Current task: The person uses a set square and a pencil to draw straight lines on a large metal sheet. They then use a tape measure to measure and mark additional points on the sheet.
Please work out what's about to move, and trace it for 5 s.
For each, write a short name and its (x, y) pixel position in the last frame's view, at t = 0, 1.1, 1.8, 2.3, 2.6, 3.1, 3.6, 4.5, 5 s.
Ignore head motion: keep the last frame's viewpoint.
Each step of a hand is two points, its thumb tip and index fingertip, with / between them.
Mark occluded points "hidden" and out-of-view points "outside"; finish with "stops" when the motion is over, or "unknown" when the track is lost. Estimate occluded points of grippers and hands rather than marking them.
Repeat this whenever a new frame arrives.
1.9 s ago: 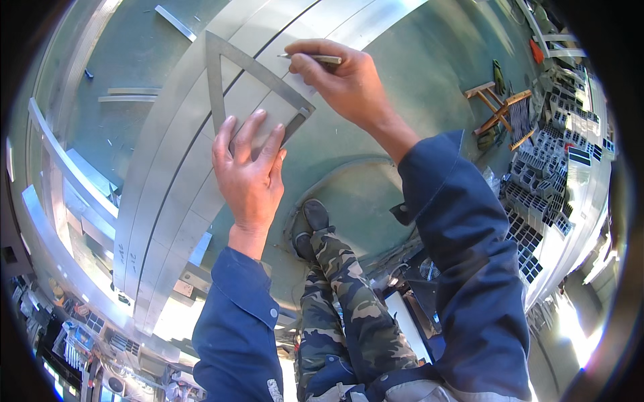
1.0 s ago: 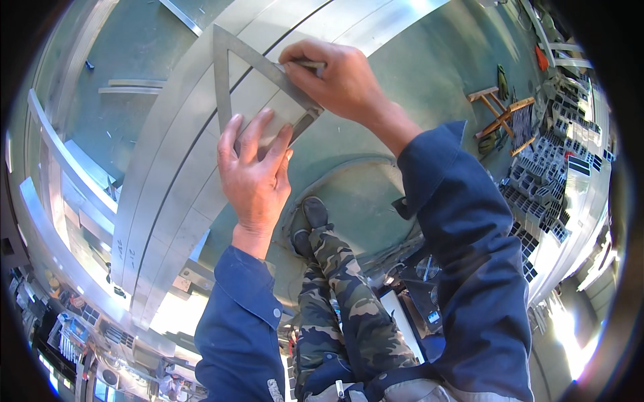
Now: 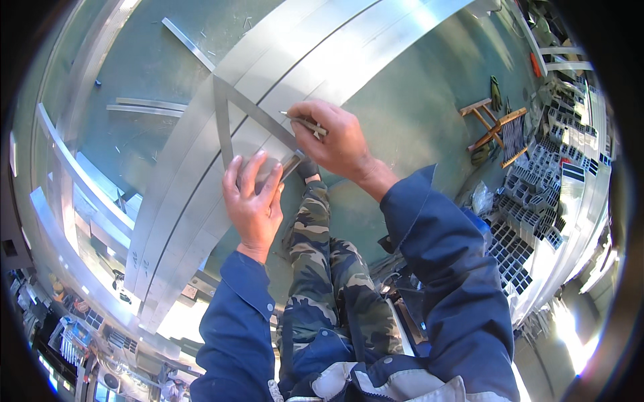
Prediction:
metal triangular set square: (256, 114) (274, 134) (295, 91) (289, 92) (287, 83) (287, 79) (290, 82) (320, 59) (336, 40)
pencil: (306, 124) (351, 133) (365, 142) (388, 133) (352, 89) (336, 87) (358, 107) (389, 120) (401, 100)
left hand: (275, 186)/(282, 167) (290, 202)/(296, 189) (318, 161)/(323, 142) (314, 161)/(319, 141) (319, 160)/(322, 140) (322, 159)/(327, 140) (320, 159)/(326, 138) (346, 133)/(349, 111) (356, 112)/(365, 89)
right hand: (296, 126)/(294, 114) (338, 155)/(330, 129) (340, 135)/(345, 127) (366, 126)/(372, 104) (340, 86)/(334, 66) (324, 90)/(323, 74) (346, 107)/(344, 94) (369, 113)/(367, 107) (378, 89)/(374, 87)

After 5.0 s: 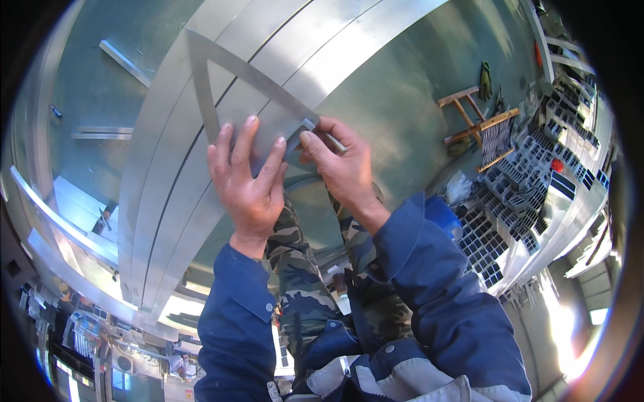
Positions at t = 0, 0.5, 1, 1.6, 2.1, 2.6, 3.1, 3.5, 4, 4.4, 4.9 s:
metal triangular set square: (250, 75) (247, 79) (248, 81) (241, 82) (245, 81) (246, 79) (242, 71) (243, 72) (247, 75) (248, 78) (287, 40)
pencil: (333, 142) (328, 141) (379, 100) (317, 84) (322, 84) (328, 79) (297, 78) (290, 80) (329, 111) (362, 136) (383, 107)
left hand: (278, 164)/(283, 141) (275, 166)/(281, 142) (276, 166)/(282, 145) (273, 168)/(275, 146) (276, 168)/(280, 146) (277, 167)/(282, 145) (281, 166)/(283, 146) (282, 167)/(285, 147) (281, 165)/(290, 147) (281, 165)/(286, 144) (311, 131)/(319, 106)
right hand: (303, 135)/(302, 125) (297, 138)/(297, 128) (350, 108)/(351, 77) (313, 131)/(297, 93) (315, 129)/(301, 92) (319, 126)/(305, 84) (279, 79)/(271, 64) (275, 84)/(270, 72) (313, 109)/(306, 102) (348, 130)/(341, 120) (355, 102)/(361, 86)

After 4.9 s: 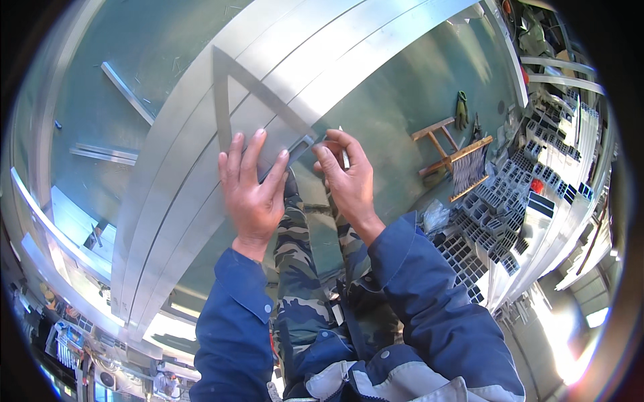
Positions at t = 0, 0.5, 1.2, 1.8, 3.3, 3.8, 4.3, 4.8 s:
metal triangular set square: (262, 92) (267, 80) (263, 84) (264, 82) (264, 71) (270, 75) (273, 82) (303, 50)
pencil: (344, 153) (343, 139) (341, 142) (344, 143) (309, 97) (332, 114) (365, 152) (377, 122)
left hand: (280, 175)/(287, 154) (287, 163)/(296, 140) (284, 165)/(294, 142) (290, 163)/(294, 141) (293, 165)/(302, 146) (295, 164)/(303, 144) (296, 164)/(303, 146) (323, 133)/(330, 110)
right hand: (318, 149)/(326, 133) (316, 128)/(316, 122) (314, 133)/(313, 124) (316, 134)/(315, 126) (300, 97)/(296, 80) (322, 114)/(320, 101) (359, 146)/(352, 133) (354, 113)/(354, 101)

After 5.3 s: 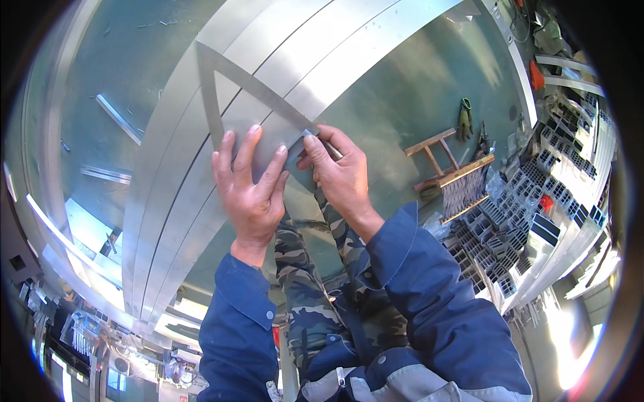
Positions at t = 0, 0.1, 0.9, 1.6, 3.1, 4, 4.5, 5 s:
metal triangular set square: (255, 87) (254, 87) (247, 80) (255, 91) (293, 55) (297, 40) (297, 40) (294, 49)
pencil: (333, 151) (333, 150) (295, 95) (330, 130) (363, 119) (380, 106) (381, 104) (374, 65)
left hand: (283, 173)/(289, 151) (283, 173)/(289, 151) (285, 172)/(290, 153) (284, 174)/(287, 153) (317, 142)/(325, 120) (326, 131)/(334, 106) (327, 130)/(336, 105) (321, 134)/(326, 111)
right hand: (305, 139)/(302, 132) (304, 140)/(303, 131) (284, 96)/(279, 83) (322, 131)/(318, 121) (340, 110)/(344, 101) (355, 87)/(351, 85) (357, 86)/(352, 87) (350, 93)/(348, 94)

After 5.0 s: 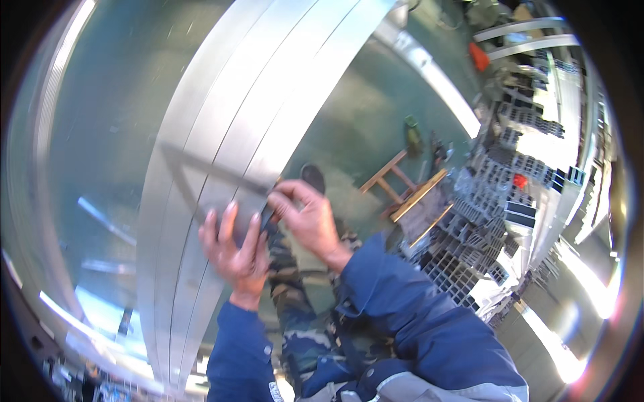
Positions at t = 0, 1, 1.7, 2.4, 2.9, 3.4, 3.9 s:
pencil: (279, 167) (245, 101) (244, 95) (245, 90) (275, 151) (248, 172) (251, 175)
left hand: (258, 234)/(255, 218) (263, 232)/(245, 209) (258, 238)/(249, 213) (260, 237)/(256, 216) stops
right hand: (269, 197)/(270, 194) (297, 132)/(240, 113) (291, 124)/(229, 111) (292, 125)/(229, 108) (247, 170)/(224, 132) (243, 175)/(228, 166) (246, 179)/(234, 172)

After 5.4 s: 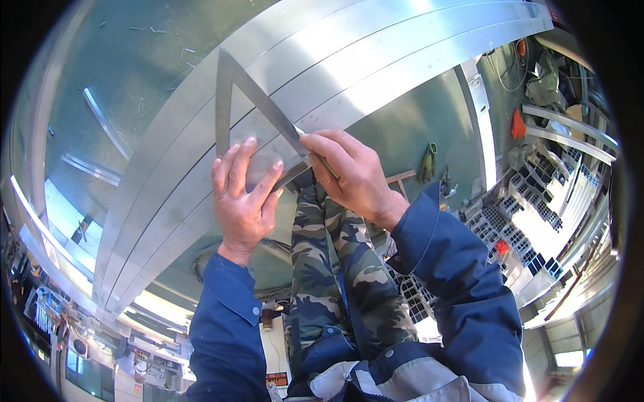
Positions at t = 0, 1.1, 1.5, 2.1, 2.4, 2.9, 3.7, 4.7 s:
metal triangular set square: (259, 98) (257, 112) (238, 113) (238, 110) (279, 79) (318, 38) (320, 43) (321, 44)
pencil: (318, 154) (390, 71) (380, 42) (391, 32) (377, 12) (363, 15) (351, 36) (351, 38)
left hand: (271, 190)/(279, 164) (273, 199)/(279, 179) (269, 202)/(271, 180) (262, 192)/(264, 173) (279, 155)/(286, 137) (303, 112)/(317, 92) (308, 124)/(322, 102) (306, 126)/(322, 101)
right hand: (312, 157)/(307, 139) (378, 93)/(370, 61) (386, 68)/(370, 48) (384, 52)/(375, 33) (377, 32)/(366, 14) (360, 27)/(347, 12) (359, 91)/(346, 48) (361, 89)/(347, 48)

